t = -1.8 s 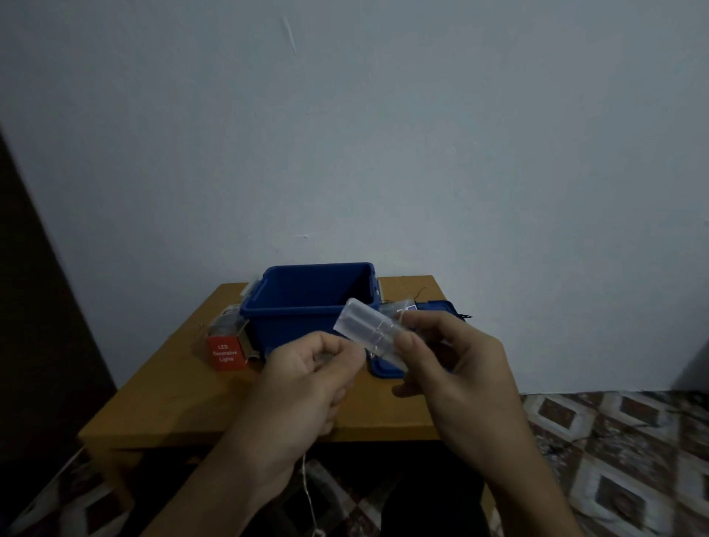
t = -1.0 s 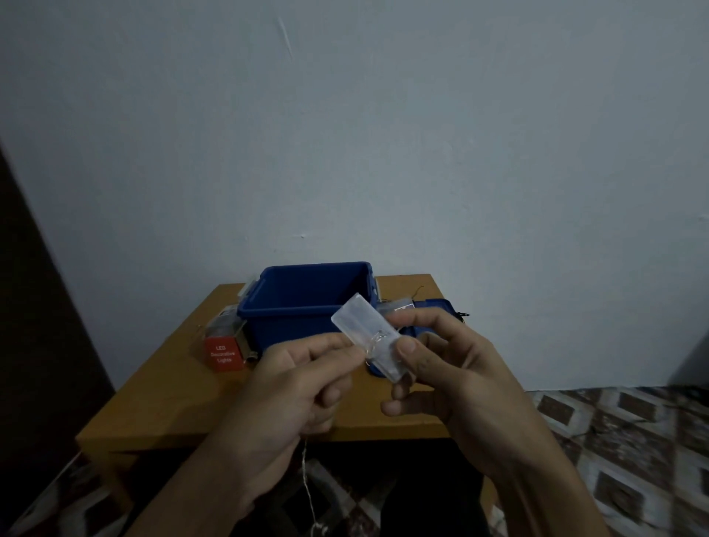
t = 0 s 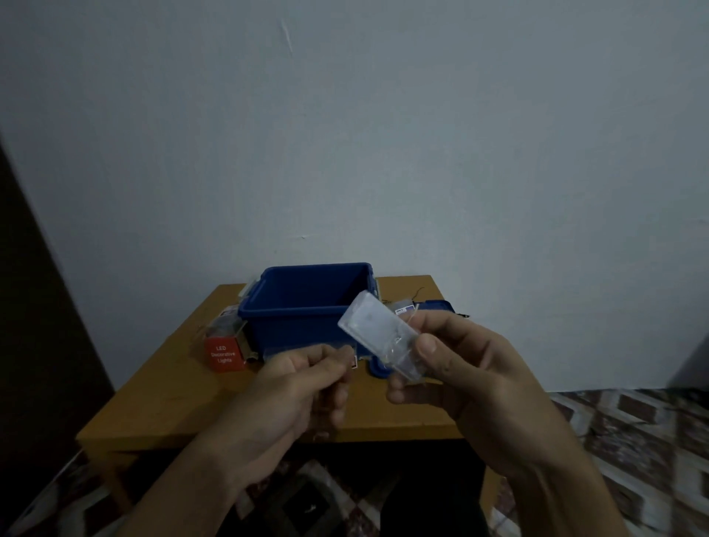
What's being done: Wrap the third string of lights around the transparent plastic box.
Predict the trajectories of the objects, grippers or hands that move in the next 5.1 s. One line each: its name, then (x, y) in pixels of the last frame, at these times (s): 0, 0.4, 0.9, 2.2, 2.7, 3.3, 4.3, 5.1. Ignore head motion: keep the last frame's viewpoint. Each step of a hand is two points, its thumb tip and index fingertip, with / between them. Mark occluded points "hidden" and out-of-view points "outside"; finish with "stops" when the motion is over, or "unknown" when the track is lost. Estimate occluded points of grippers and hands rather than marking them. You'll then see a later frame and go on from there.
string lights with clear plastic battery box: (385, 335) (352, 420) (371, 354) (369, 344) (376, 332) (373, 336) (372, 347) (369, 337)
left hand: (359, 364)/(357, 384) (372, 344)/(351, 379) (351, 349)/(363, 346) (362, 357)/(366, 357) (348, 336)/(361, 371) (353, 356)/(371, 363) (359, 336)/(362, 367) (359, 330)/(363, 359)
right hand: (405, 345)/(394, 336) (378, 404)/(368, 398) (387, 353)/(384, 336) (390, 352)/(377, 330) (402, 338)/(394, 308) (394, 338)/(387, 318) (390, 352)/(384, 335) (390, 355)/(377, 305)

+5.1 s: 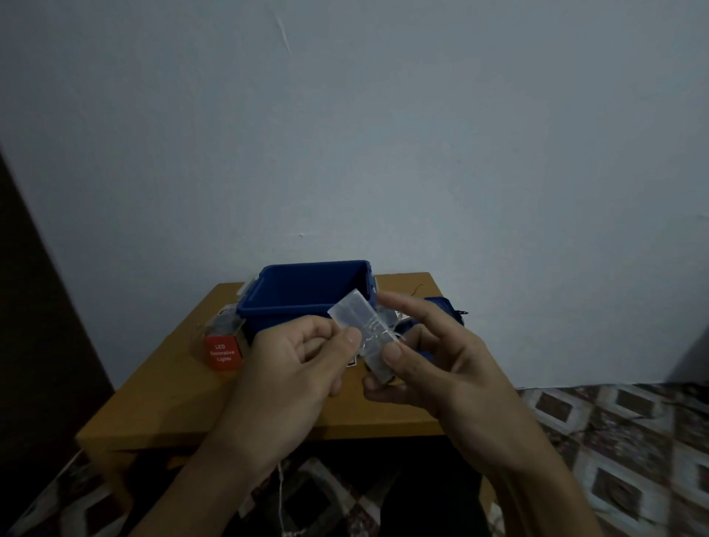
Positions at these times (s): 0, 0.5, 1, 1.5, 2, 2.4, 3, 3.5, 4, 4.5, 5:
string lights with clear plastic battery box: (367, 333) (367, 336) (384, 320) (376, 341) (351, 374) (388, 327) (376, 329) (375, 335) (379, 327) (379, 332) (350, 418)
left hand: (357, 326)/(360, 355) (355, 329)/(354, 362) (348, 337)/(366, 330) (353, 348)/(320, 378) (356, 290)/(343, 330) (368, 327)/(379, 345) (353, 333)/(369, 344) (352, 339)/(360, 365) (346, 337)/(364, 330) (354, 331)/(361, 359) (372, 367)/(337, 396)
right hand: (387, 350)/(375, 301) (387, 348)/(375, 323) (405, 330)/(400, 305) (403, 352)/(381, 332) (373, 372)/(368, 362) (403, 334)/(406, 319) (395, 340)/(392, 297) (393, 345)/(382, 321) (400, 337)/(390, 305) (409, 347)/(394, 304) (375, 403)/(356, 390)

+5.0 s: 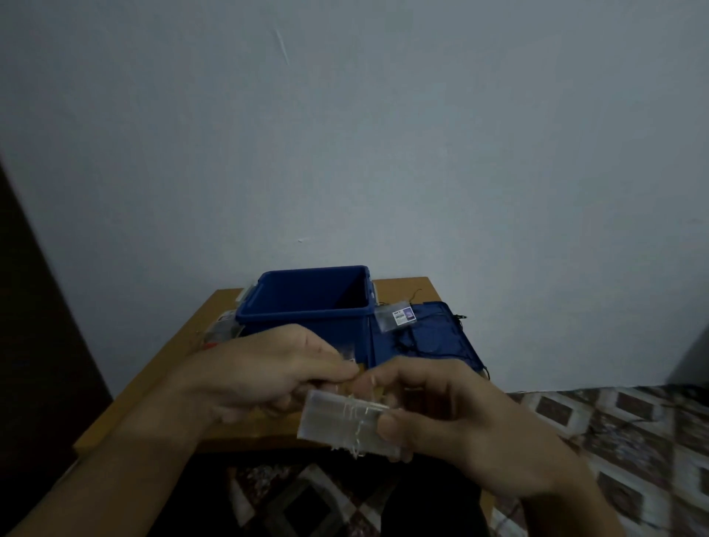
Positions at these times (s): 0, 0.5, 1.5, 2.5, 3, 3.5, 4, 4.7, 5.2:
string lights with clear plastic battery box: (350, 425) (369, 383) (376, 354) (389, 339) (384, 352) (365, 423) (376, 369) (379, 359) (372, 371)
left hand: (372, 374)/(337, 403) (361, 344)/(374, 364) (352, 347)/(356, 373) (356, 347)/(368, 353) (352, 354)/(311, 383) (385, 349)/(344, 382) (349, 351)/(352, 375) (358, 349)/(358, 381) (356, 354)/(372, 358)
right hand: (375, 410)/(355, 397) (376, 378)/(366, 352) (390, 368)/(374, 325) (414, 347)/(391, 315) (416, 358)/(386, 328) (386, 404)/(360, 393) (390, 370)/(368, 346) (396, 359)/(372, 334) (388, 360)/(377, 358)

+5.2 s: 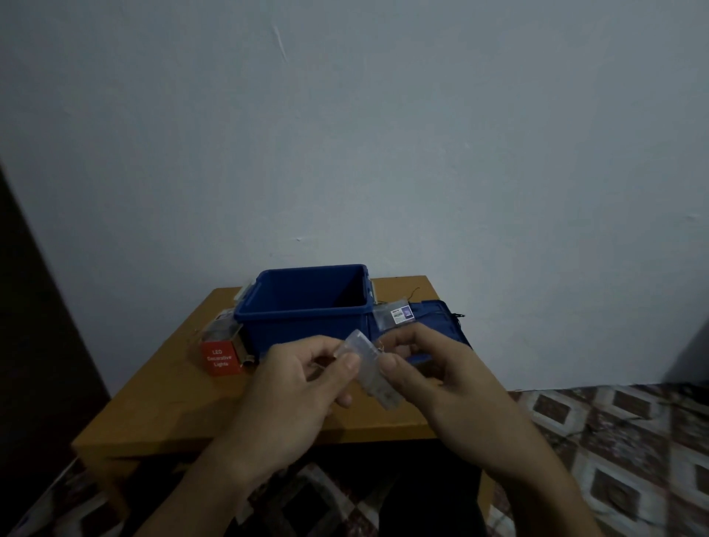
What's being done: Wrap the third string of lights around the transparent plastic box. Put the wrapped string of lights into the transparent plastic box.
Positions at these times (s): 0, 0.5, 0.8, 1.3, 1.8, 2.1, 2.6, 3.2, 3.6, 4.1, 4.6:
string lights with clear plastic battery box: (370, 369) (380, 404) (368, 405) (316, 420) (204, 361) (208, 349) (207, 347) (271, 393) (336, 390) (335, 347) (302, 358)
small clear zip bag with purple label: (219, 326) (219, 326) (219, 326) (219, 326) (219, 326) (217, 318) (202, 318) (240, 380) (307, 381) (313, 384) (307, 386)
left hand: (354, 352)/(370, 356) (356, 380)/(377, 364) (336, 387)/(355, 362) (218, 348)/(234, 347) (197, 300)/(207, 290) (217, 303)/(227, 303) (192, 306)/(199, 303) (232, 385)/(229, 377) (299, 389)/(300, 361) (298, 393)/(303, 365) (294, 393)/(296, 362)
right hand: (386, 358)/(375, 356) (373, 375)/(374, 384) (363, 379)/(363, 391) (312, 389)/(313, 414) (207, 345)/(199, 352) (212, 334)/(206, 338) (211, 331)/(203, 335) (272, 370)/(270, 385) (331, 370)/(336, 385) (337, 341)/(336, 345) (308, 359)/(308, 357)

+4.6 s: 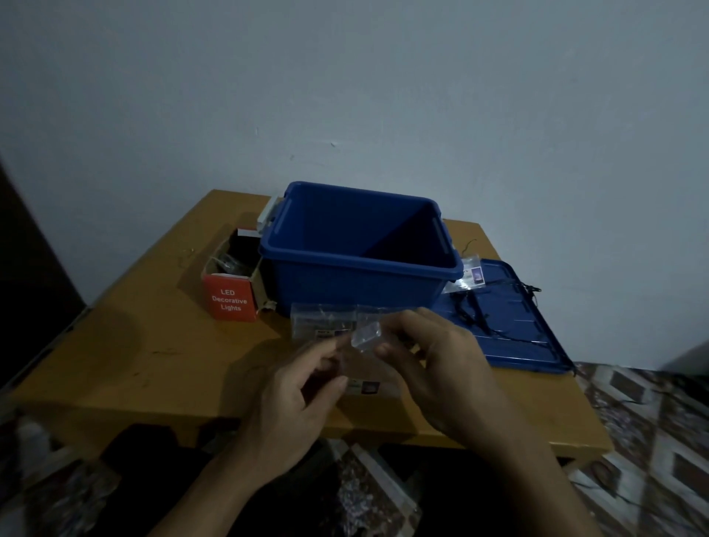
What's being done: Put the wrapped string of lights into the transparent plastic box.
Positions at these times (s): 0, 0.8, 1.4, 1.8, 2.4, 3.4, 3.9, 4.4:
string lights with clear plastic battery box: (368, 337) (355, 354) (350, 368) (358, 369) (361, 375) (359, 373) (357, 368) (356, 368)
left hand: (343, 376)/(348, 333) (342, 372)/(347, 335) (331, 377)/(354, 345) (333, 374)/(352, 350) (343, 377)/(358, 351) (342, 373)/(357, 376) (331, 362)/(323, 313) (333, 355)/(342, 342)
right hand: (379, 341)/(376, 336) (350, 360)/(340, 329) (347, 369)/(360, 365) (371, 372)/(376, 360) (384, 385)/(384, 381) (375, 379)/(367, 373) (377, 369)/(388, 340) (388, 363)/(379, 358)

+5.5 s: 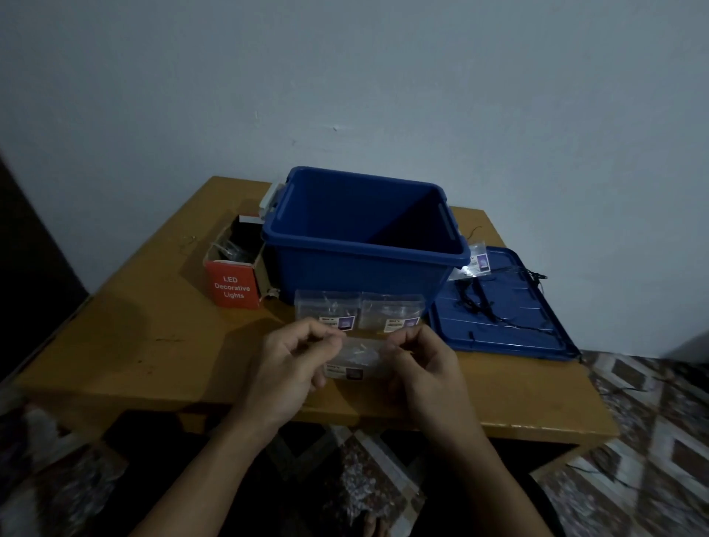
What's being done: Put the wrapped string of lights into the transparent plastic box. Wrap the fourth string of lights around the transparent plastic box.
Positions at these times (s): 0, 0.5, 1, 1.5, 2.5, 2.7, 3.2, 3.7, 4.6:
string lights with clear plastic battery box: (359, 355) (333, 331) (327, 321) (327, 320) (314, 325) (312, 326) (312, 326) (312, 326) hidden
small clear zip bag with purple label: (359, 358) (333, 333) (327, 323) (327, 321) (314, 328) stops
string lights with clear plastic battery box: (230, 251) (230, 251) (230, 251) (230, 251) hidden hidden hidden (225, 194) (524, 378)
left hand: (336, 337)/(345, 342) (301, 314)/(300, 326) (290, 302)/(295, 320) (287, 301)/(296, 323) (146, 215)/(145, 242) (183, 242)/(183, 228) (197, 243)/(205, 244) (155, 179)/(157, 203) (589, 338)/(498, 390)
right hand: (386, 344)/(384, 351) (363, 320)/(362, 326) (359, 309)/(359, 326) (371, 306)/(362, 327) (206, 259)/(202, 260) (197, 237)/(195, 216) (206, 235)/(213, 222) (205, 144)/(226, 146) (702, 416)/(662, 355)

